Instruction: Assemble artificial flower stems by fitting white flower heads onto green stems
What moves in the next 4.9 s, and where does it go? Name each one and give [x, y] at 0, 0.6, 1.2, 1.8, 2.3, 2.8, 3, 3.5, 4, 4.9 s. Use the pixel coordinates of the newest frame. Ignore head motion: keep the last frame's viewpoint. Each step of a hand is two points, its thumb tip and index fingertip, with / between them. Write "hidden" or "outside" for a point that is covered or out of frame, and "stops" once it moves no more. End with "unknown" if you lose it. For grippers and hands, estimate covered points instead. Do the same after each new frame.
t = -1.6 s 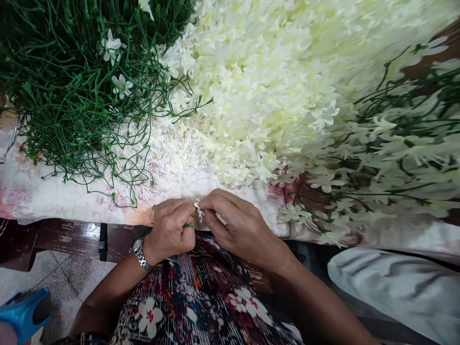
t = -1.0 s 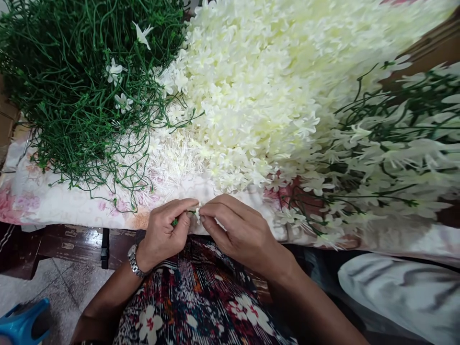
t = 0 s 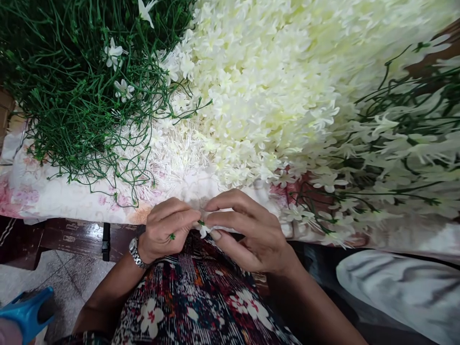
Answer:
green branched stem: [173, 236] [170, 231] [172, 231] [169, 228] [168, 227] [171, 225] [175, 230] [173, 225] [174, 224] [179, 221]
white flower head: [205, 230] [203, 234] [203, 238] [203, 236] [202, 235] [204, 232] [205, 234] [206, 227] [206, 219] [200, 210]
left hand: [192, 220]/[204, 218] [194, 222]/[204, 226] [198, 227]/[205, 233] [198, 227]/[206, 232] [198, 227]/[205, 231] [199, 224]/[205, 227] [200, 224]/[206, 229] [199, 222]/[208, 223] [194, 218]/[205, 218] [193, 211]/[200, 211]
right hand: [216, 231]/[206, 224] [212, 231]/[204, 228] [211, 229]/[207, 233] [208, 226]/[205, 229] [208, 226]/[206, 230] [212, 225]/[206, 226] [211, 225]/[208, 226] [218, 217]/[212, 220] [214, 226]/[209, 221] [207, 213]/[204, 214]

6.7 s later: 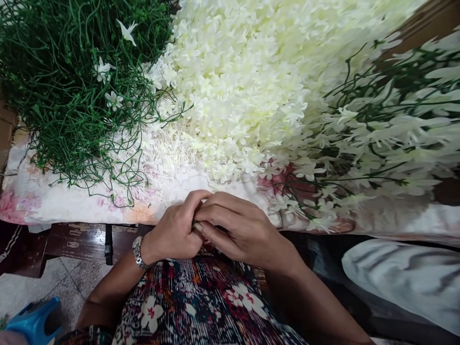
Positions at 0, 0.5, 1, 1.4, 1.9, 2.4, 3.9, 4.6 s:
green branched stem: [181, 212] [195, 214] [194, 214] [187, 223] [176, 224] [155, 218] [173, 198] [192, 201]
white flower head: [194, 223] [199, 240] [198, 231] [187, 232] [175, 250] [166, 245] [185, 225] [201, 232]
white flower head: hidden [226, 196] [215, 192] [206, 204] [198, 212] [175, 220] [194, 194] [214, 196]
left hand: [197, 227]/[214, 198] [195, 216]/[202, 216] [193, 218]/[192, 220] [186, 222]/[191, 224] [178, 224]/[181, 223] [168, 221]/[167, 212] [184, 196]/[183, 197] [210, 200]/[211, 202]
right hand: [202, 224]/[196, 225] [227, 206]/[222, 200] [224, 196]/[218, 195] [211, 206]/[209, 206] [201, 212]/[200, 212] [180, 220]/[180, 224] [222, 198]/[224, 197] [222, 203]/[219, 196]

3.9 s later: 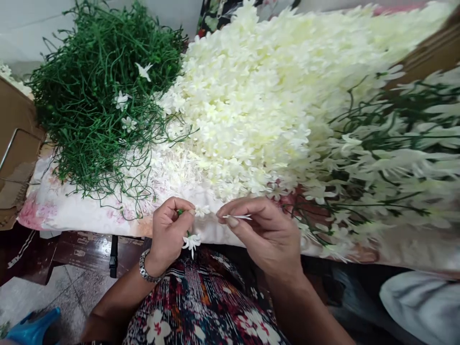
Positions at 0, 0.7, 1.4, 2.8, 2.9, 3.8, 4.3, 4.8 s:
green branched stem: [180, 213] [199, 218] [186, 219] [207, 224] [209, 223] [208, 224] [204, 222] [203, 223]
white flower head: [191, 241] [207, 249] [194, 246] [212, 252] [213, 252] [201, 253] stops
white flower head: [201, 211] [221, 214] [209, 218] [216, 227] [216, 225] [214, 224] [211, 222] [208, 221]
thin white stamen: [236, 217] [230, 218] [217, 224] hidden hidden hidden hidden hidden
left hand: [191, 212]/[190, 213] [216, 218]/[218, 220] [208, 220]/[207, 220] [206, 227]/[211, 215] [205, 225]/[211, 225] [205, 224]/[210, 225] [203, 222]/[207, 225] [201, 223]/[207, 228]
right hand: [228, 218]/[230, 216] [229, 221]/[225, 215] [218, 228]/[214, 218] [219, 231]/[215, 229] [221, 229]/[218, 228] [224, 227]/[216, 224] [217, 224]/[212, 225] [214, 222]/[209, 225]

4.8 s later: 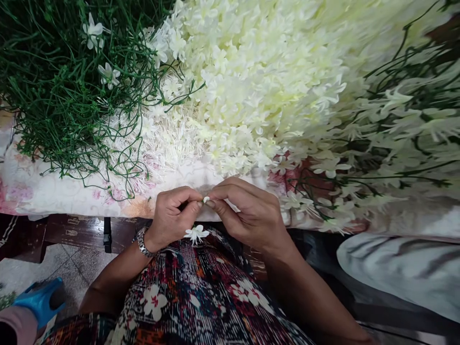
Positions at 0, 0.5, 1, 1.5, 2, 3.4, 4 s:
white flower head: [196, 233] [185, 228] [186, 232] [193, 235] [196, 237] [195, 244] [207, 235]
right hand: [214, 201]/[209, 204] [210, 207]/[207, 187] [219, 205]/[212, 202] [217, 205]/[212, 206] [217, 206]/[211, 206] [220, 214]/[214, 209] [220, 205]/[214, 207]

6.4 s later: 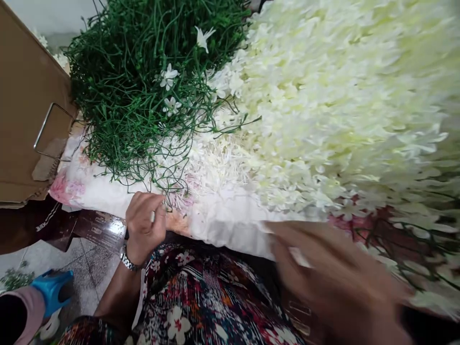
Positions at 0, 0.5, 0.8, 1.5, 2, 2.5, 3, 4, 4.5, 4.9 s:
green branched stem: [165, 198] [166, 198] [168, 202] [195, 211] [212, 217] [211, 212] [222, 212] [240, 215] [253, 223] [200, 220]
white flower head: hidden hidden hidden hidden hidden hidden [263, 200] [266, 207] [307, 203] [227, 221]
left hand: [164, 208]/[169, 201] [163, 212]/[170, 204] [163, 205]/[165, 198] [239, 244]/[263, 235] [217, 204]/[217, 204] [235, 206]/[239, 211] [244, 209]/[246, 207] [255, 209]/[257, 210] [243, 212]/[268, 198] [230, 216]/[223, 217]
right hand: [312, 272]/[295, 260] [202, 214]/[191, 206] [198, 211]/[186, 202] [265, 242]/[262, 248] [272, 184]/[263, 185] [266, 186]/[266, 184] [271, 203]/[268, 201] [282, 215]/[276, 209] [308, 209]/[309, 201] [241, 242]/[228, 231]

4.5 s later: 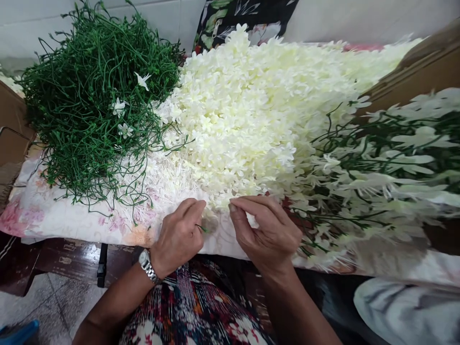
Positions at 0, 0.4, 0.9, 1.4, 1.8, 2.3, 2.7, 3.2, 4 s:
green branched stem: [201, 228] [157, 233] [140, 238] [150, 231] [155, 232] [165, 233] [158, 224] [163, 230] [159, 236]
white flower head: [231, 206] [178, 230] [160, 232] [161, 224] [167, 223] [175, 226] [176, 219] [183, 223] [183, 225]
thin white stamen: hidden hidden hidden hidden [182, 212] [197, 212] [208, 230] [195, 223] [190, 227]
left hand: [193, 220]/[208, 205] [179, 225]/[176, 227] [157, 228]/[156, 224] [157, 224]/[159, 224] [162, 223]/[164, 224] [169, 225]/[173, 226] [170, 216]/[171, 221] [177, 221]/[180, 226] [176, 224]/[180, 223]
right hand: [234, 211]/[230, 204] [189, 247]/[179, 239] [176, 236]/[168, 234] [177, 211]/[178, 216] [187, 214]/[180, 210] [202, 213]/[198, 212] [199, 231]/[200, 230] [190, 225]/[187, 222] [192, 230]/[187, 227]

